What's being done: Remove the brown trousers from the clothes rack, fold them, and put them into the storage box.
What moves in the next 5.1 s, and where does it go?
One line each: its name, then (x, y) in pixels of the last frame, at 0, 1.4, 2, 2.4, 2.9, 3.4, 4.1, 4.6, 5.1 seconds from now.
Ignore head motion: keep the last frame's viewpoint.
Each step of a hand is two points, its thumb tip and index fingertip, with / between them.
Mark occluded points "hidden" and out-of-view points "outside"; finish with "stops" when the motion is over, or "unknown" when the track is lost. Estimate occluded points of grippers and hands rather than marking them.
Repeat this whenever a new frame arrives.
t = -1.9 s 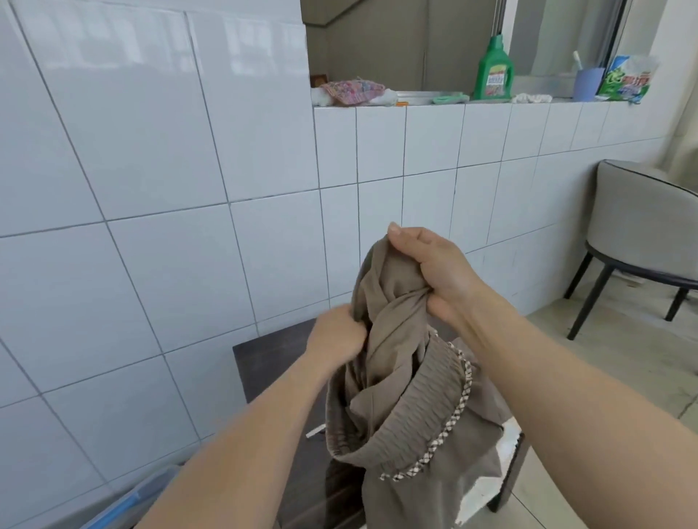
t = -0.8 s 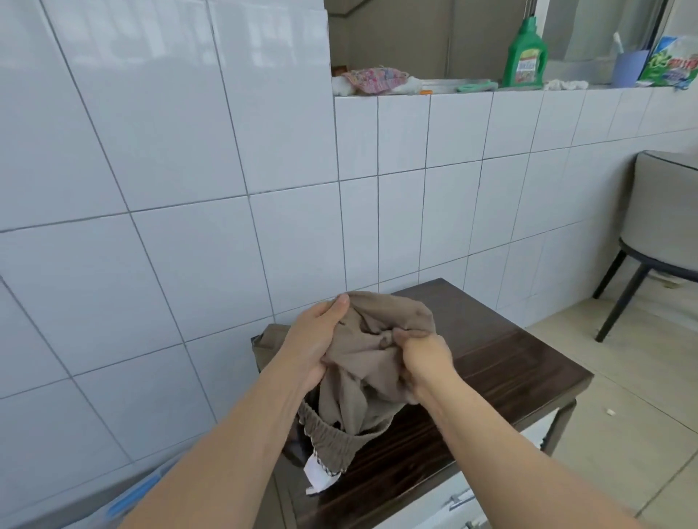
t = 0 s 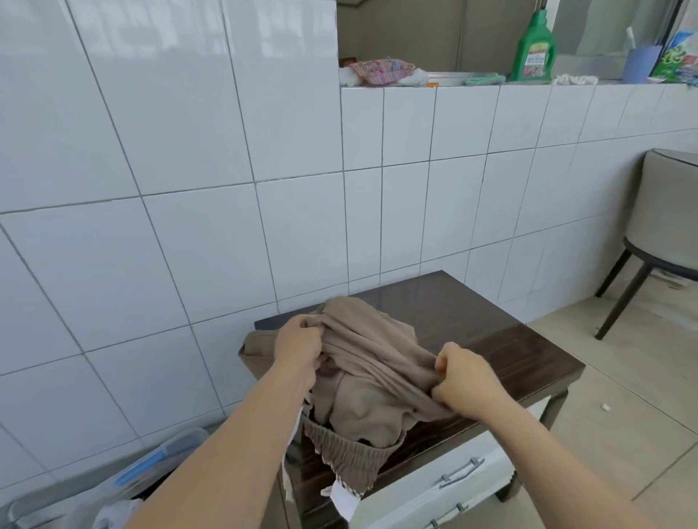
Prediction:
brown trousers: (362, 382) (383, 386) (366, 392) (397, 320) (401, 367) (386, 377) (407, 339) (392, 383) (375, 375)
left hand: (318, 323)/(325, 323) (327, 317)/(350, 309) (332, 304)/(344, 298) (344, 300)/(342, 313) (388, 338)/(389, 338) (348, 313)/(356, 311) (338, 328)/(337, 298) (394, 327)/(389, 330) (348, 285)/(345, 327)
right hand: (436, 378)/(439, 363) (444, 322)/(437, 335) (398, 355)/(396, 320) (432, 237)/(437, 223) (402, 340)/(394, 324) (390, 351)/(384, 339) (464, 218)/(468, 235) (399, 332)/(379, 301) (406, 342)/(413, 353)

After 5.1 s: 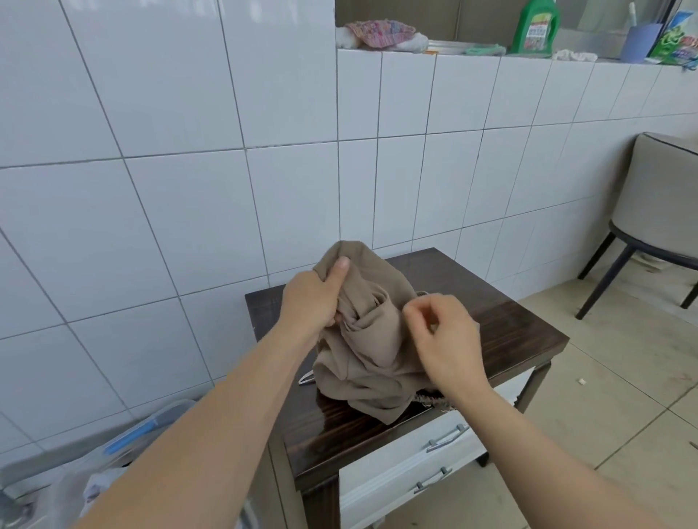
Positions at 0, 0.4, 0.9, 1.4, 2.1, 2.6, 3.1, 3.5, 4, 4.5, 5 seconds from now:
brown trousers: (369, 340) (375, 343) (380, 344) (359, 332) (399, 316) (394, 350) (399, 248) (369, 329) (382, 322) (377, 339) (372, 347)
left hand: (343, 252)/(339, 295) (336, 265)/(344, 285) (417, 303)/(397, 277) (344, 260)/(306, 242) (327, 314)/(339, 288) (405, 312)/(412, 285) (369, 187)/(379, 189) (381, 272)/(378, 286) (329, 297)/(339, 301) (364, 287)/(375, 294) (365, 267)/(333, 244)
right hand: (401, 309)/(407, 319) (413, 342)/(413, 339) (397, 285)/(381, 286) (426, 339)/(458, 315) (498, 292)/(489, 287) (427, 313)/(419, 307) (527, 232)/(525, 250) (380, 321)/(380, 299) (456, 226)/(453, 245) (399, 342)/(394, 314) (432, 288)/(421, 284)

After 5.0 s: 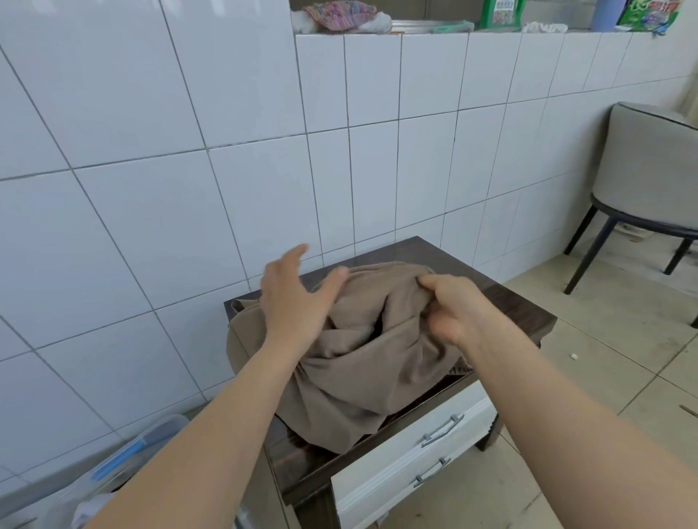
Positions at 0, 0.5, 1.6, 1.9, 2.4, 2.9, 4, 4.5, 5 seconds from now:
brown trousers: (354, 349) (365, 350) (364, 320) (371, 333) (367, 337) (371, 346) (363, 356) (376, 345) (359, 233)
left hand: (339, 266)/(304, 244) (321, 304)/(333, 294) (339, 257)/(322, 229) (399, 284)/(381, 296) (364, 287)/(389, 269) (357, 305)/(357, 317) (360, 276)/(380, 283) (396, 323)/(384, 284) (311, 192)/(304, 183)
right hand: (413, 281)/(401, 278) (427, 278)/(440, 276) (412, 246)/(413, 266) (415, 240)/(419, 250) (418, 307)/(411, 276) (393, 244)/(381, 271) (392, 330)/(390, 337) (415, 245)/(406, 249) (452, 152)/(451, 157)

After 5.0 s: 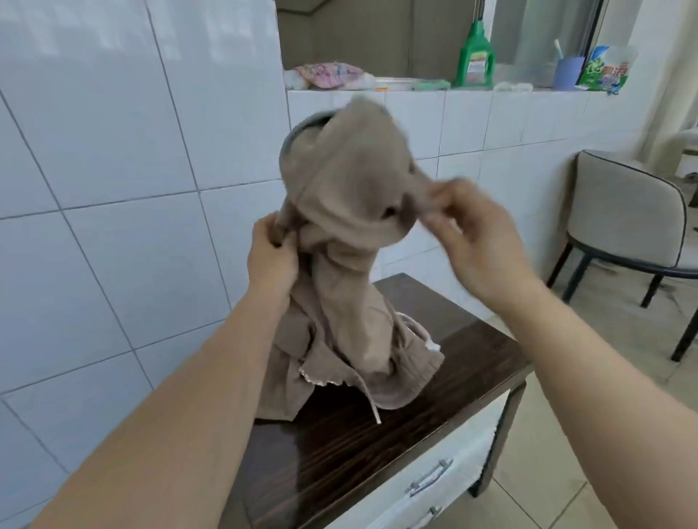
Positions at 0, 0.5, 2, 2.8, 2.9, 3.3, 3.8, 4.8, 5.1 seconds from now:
brown trousers: (344, 278) (298, 354) (314, 374) (290, 347) (295, 356) (329, 347) (328, 364) (312, 359) (331, 385)
left hand: (299, 237)/(292, 228) (340, 364)/(339, 369) (279, 358)/(286, 344) (394, 345)/(358, 272) (375, 307)/(355, 278) (331, 227)/(329, 232) (360, 241)/(351, 247) (221, 232)/(221, 227) (299, 327)/(296, 303)
right hand: (429, 208)/(428, 213) (374, 378)/(368, 378) (359, 460)/(364, 452) (375, 285)/(378, 262) (361, 280)/(368, 238) (386, 266)/(389, 230) (367, 281)/(386, 263) (411, 305)/(436, 305) (463, 300)/(457, 288)

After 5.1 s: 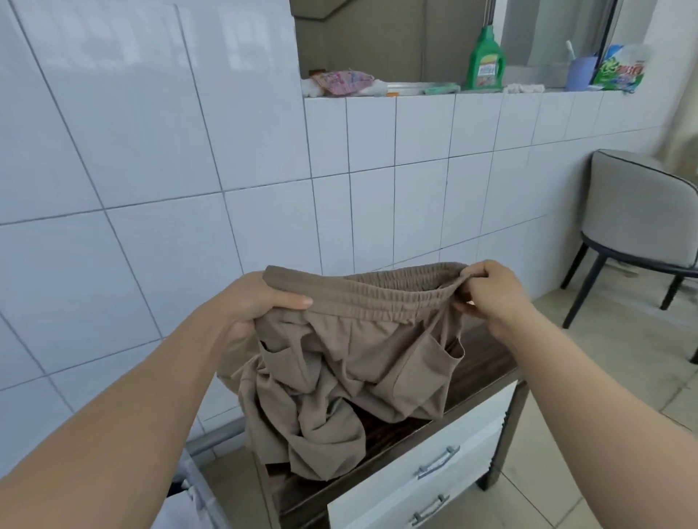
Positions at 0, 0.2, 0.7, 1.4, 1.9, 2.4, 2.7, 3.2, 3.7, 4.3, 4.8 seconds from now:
brown trousers: (344, 365) (345, 362) (340, 396) (344, 374) (324, 274) (336, 278) (338, 302) (321, 293) (289, 334) (317, 308) (348, 282)
left hand: (315, 311)/(312, 291) (316, 300)/(317, 283) (327, 385)/(336, 367) (301, 310)/(282, 304) (189, 85)/(186, 78) (196, 102)/(245, 90) (231, 150)/(275, 158) (188, 159)/(155, 151) (257, 164)/(272, 162) (213, 154)/(260, 137) (205, 133)/(221, 131)
right hand: (467, 291)/(460, 279) (471, 292)/(451, 287) (432, 327)/(421, 328) (429, 318)/(449, 289) (476, 125)/(494, 131) (436, 136)/(445, 115) (417, 180)/(401, 146) (444, 152)/(474, 146) (272, 225)/(264, 164) (419, 223)/(422, 218) (451, 151)/(459, 136)

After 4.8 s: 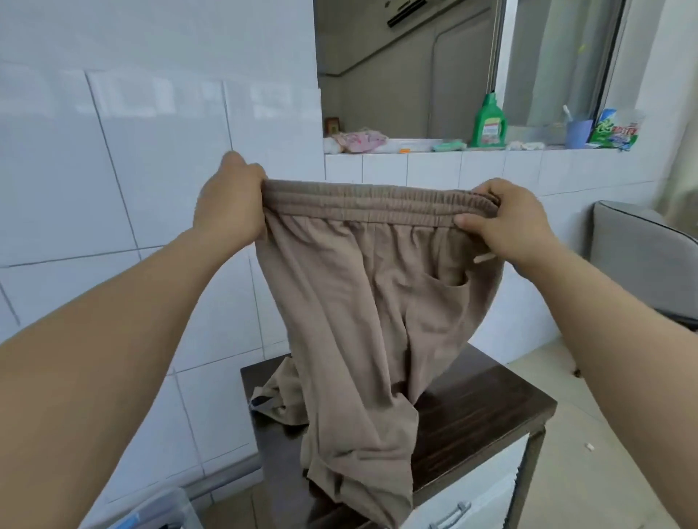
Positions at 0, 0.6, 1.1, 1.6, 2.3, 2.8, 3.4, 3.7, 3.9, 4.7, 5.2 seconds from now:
brown trousers: (365, 333) (370, 339) (405, 298) (414, 305) (408, 294) (416, 309) (378, 300) (371, 299) (370, 303) (381, 332) (439, 240)
left hand: (244, 196)/(258, 194) (375, 144)/(387, 142) (391, 155)/(381, 151) outside/(377, 22) (387, 82)/(388, 93) (413, 104)/(420, 143) (342, 104)/(355, 115) (322, 91)/(340, 105) (301, 100)/(316, 112) (267, 177)/(265, 175) (330, 173)/(329, 177)
right hand: (461, 217)/(469, 205) (398, 173)/(381, 158) (441, 100)/(455, 97) (466, 15)/(476, 17) (471, 99)/(466, 101) (466, 127)/(455, 158) (372, 266)/(380, 286) (367, 306)/(374, 349) (401, 254)/(374, 285) (441, 288)/(466, 290) (480, 198)/(479, 184)

